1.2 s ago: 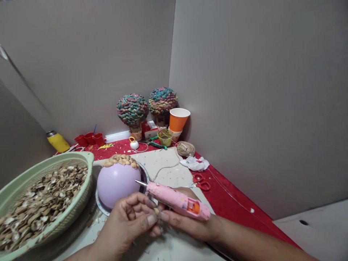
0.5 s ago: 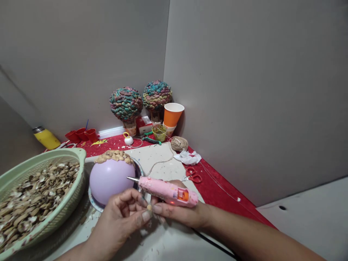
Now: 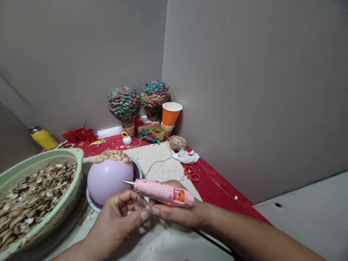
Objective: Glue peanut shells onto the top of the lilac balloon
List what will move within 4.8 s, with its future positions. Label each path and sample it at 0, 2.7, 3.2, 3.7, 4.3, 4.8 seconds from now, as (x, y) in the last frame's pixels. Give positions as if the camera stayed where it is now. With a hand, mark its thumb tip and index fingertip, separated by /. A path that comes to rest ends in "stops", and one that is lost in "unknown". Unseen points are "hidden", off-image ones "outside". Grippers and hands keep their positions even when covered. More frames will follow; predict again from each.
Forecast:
pink hot glue gun: (162, 193) hidden hidden (175, 183) (168, 200) (169, 207)
small peanut shell piece: (147, 207) hidden hidden (126, 213) (144, 216) (145, 220)
left hand: (151, 211)/(145, 211) (99, 160)/(103, 163) (103, 168)/(112, 168) (122, 214)/(127, 213) (139, 218)/(143, 221) (141, 225)/(143, 222)

